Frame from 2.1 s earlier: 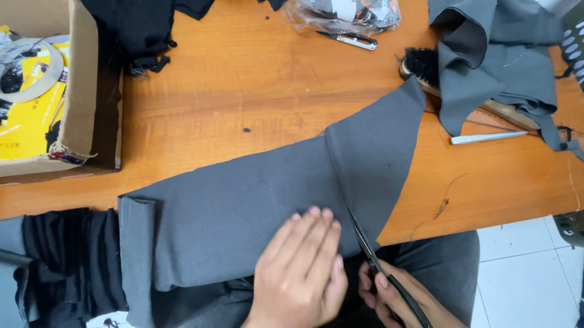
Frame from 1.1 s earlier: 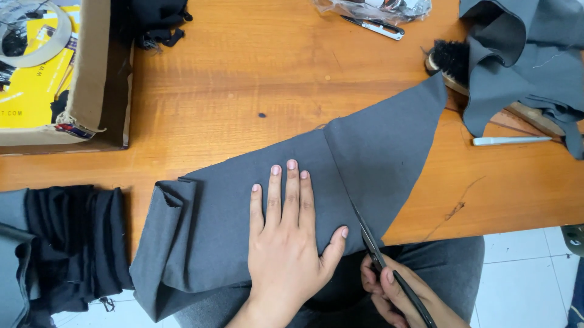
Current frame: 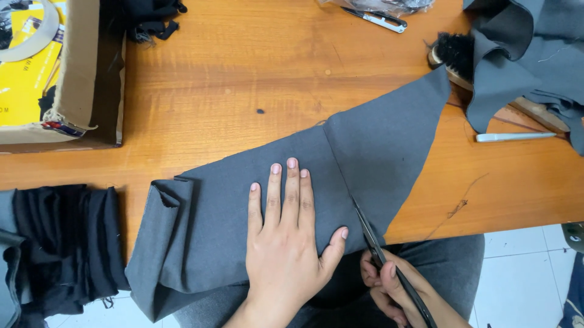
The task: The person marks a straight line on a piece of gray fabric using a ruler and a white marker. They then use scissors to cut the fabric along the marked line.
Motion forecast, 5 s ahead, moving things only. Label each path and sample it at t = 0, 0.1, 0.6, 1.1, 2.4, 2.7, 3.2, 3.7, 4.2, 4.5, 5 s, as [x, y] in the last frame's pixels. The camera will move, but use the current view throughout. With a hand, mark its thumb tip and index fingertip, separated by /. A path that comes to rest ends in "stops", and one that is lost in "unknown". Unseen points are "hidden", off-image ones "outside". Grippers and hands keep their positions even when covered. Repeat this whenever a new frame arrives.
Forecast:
black-handled scissors: [383, 262] [384, 264] [383, 263] [382, 260] [388, 277] [384, 273] [382, 272] [379, 269] [380, 271] [380, 269] [377, 265]
long gray fabric piece: [287, 197] [287, 197] [287, 197] [287, 199] [303, 209] [298, 210] stops
left hand: [345, 226]/[304, 171] [343, 226]/[302, 170] [343, 225]/[303, 170] [345, 227]/[303, 172] [351, 229]/[316, 177] [349, 228]/[313, 175] [344, 228]/[307, 175] stops
right hand: [382, 253]/[367, 281] [385, 255]/[367, 282] [383, 255]/[367, 281] [383, 255]/[366, 281] [397, 273]/[367, 297] [394, 268]/[364, 294] [390, 265]/[365, 297] [384, 263]/[366, 290] [384, 267]/[368, 292] [382, 263]/[362, 295] [377, 257]/[358, 291]

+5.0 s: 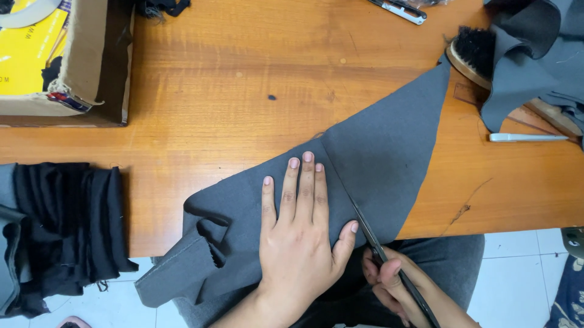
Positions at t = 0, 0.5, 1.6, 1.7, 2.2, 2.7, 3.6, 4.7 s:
black-handled scissors: [383, 259] [389, 271] [385, 261] [384, 261] [385, 263] [383, 256] [381, 251] [382, 251]
left hand: [357, 220]/[320, 166] [361, 233]/[325, 174] stops
right hand: [385, 251]/[362, 284] [395, 267]/[374, 293] [391, 254]/[359, 279] [388, 252]/[361, 280] [393, 261]/[367, 288] [384, 251]/[350, 265] [380, 251]/[366, 279] [380, 249]/[365, 278]

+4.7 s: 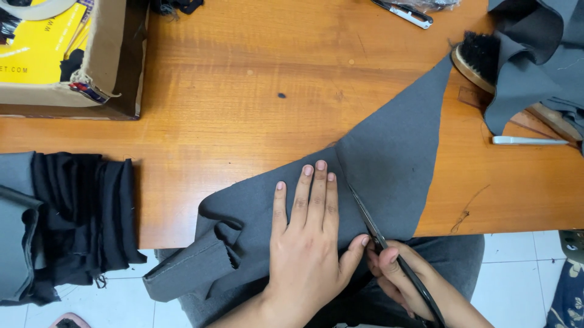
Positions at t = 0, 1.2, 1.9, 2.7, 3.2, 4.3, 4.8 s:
black-handled scissors: [386, 250] [434, 197] [471, 289] [412, 271] [409, 261] stops
long gray fabric piece: [316, 204] [316, 211] [363, 214] [356, 211] [351, 209] stops
left hand: [367, 234]/[331, 175] [357, 229]/[337, 178] [402, 245]/[387, 185] [397, 243]/[383, 183] [391, 242]/[381, 182] stops
right hand: [385, 247]/[368, 276] [410, 205]/[443, 194] [506, 322]/[437, 293] [426, 275]/[385, 287] [424, 265]/[385, 279] [409, 260]/[383, 284] [410, 258]/[378, 279]

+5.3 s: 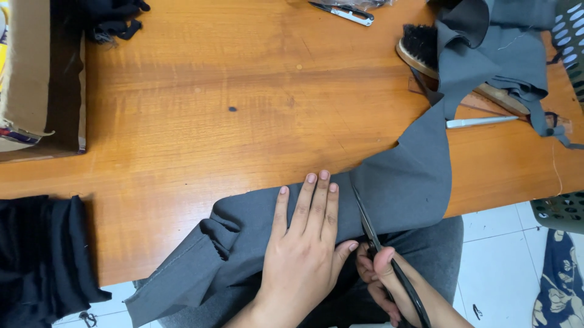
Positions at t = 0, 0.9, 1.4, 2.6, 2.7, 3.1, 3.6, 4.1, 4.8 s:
long gray fabric piece: [308, 214] [308, 215] [307, 215] [308, 218] [308, 218] [308, 217] [308, 218] [289, 222] [290, 225]
left hand: [358, 240]/[335, 184] [355, 241]/[333, 184] [355, 243]/[333, 185] [353, 249]/[342, 189] [354, 250]/[342, 190] [353, 250]/[342, 193] [353, 250]/[343, 193] [343, 252]/[328, 193] [318, 254]/[340, 209]
right hand: [386, 247]/[365, 276] [375, 246]/[362, 277] [378, 240]/[342, 263] [381, 241]/[345, 255] [379, 237]/[350, 266] [381, 235]/[357, 262] [381, 239]/[357, 245] [386, 223]/[364, 259] [405, 253]/[372, 280]

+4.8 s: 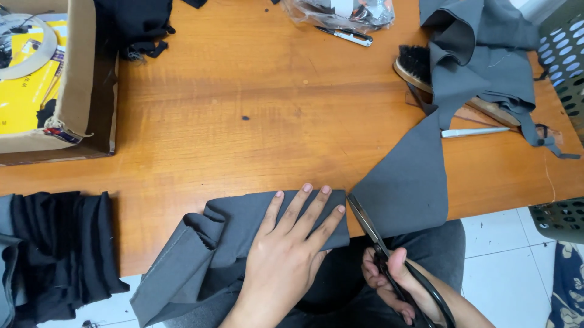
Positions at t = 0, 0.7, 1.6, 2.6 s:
black-handled scissors: [387, 255] [390, 241] [392, 247] [403, 242]
long gray fabric piece: [297, 222] [285, 226] [275, 230] [242, 241]
left hand: [323, 251]/[343, 206] [305, 241]/[334, 223] [292, 244]/[327, 235] [310, 264]/[328, 227]
right hand: [403, 248]/[374, 279] [399, 233]/[387, 265] [388, 239]/[394, 268] [409, 220]/[402, 266]

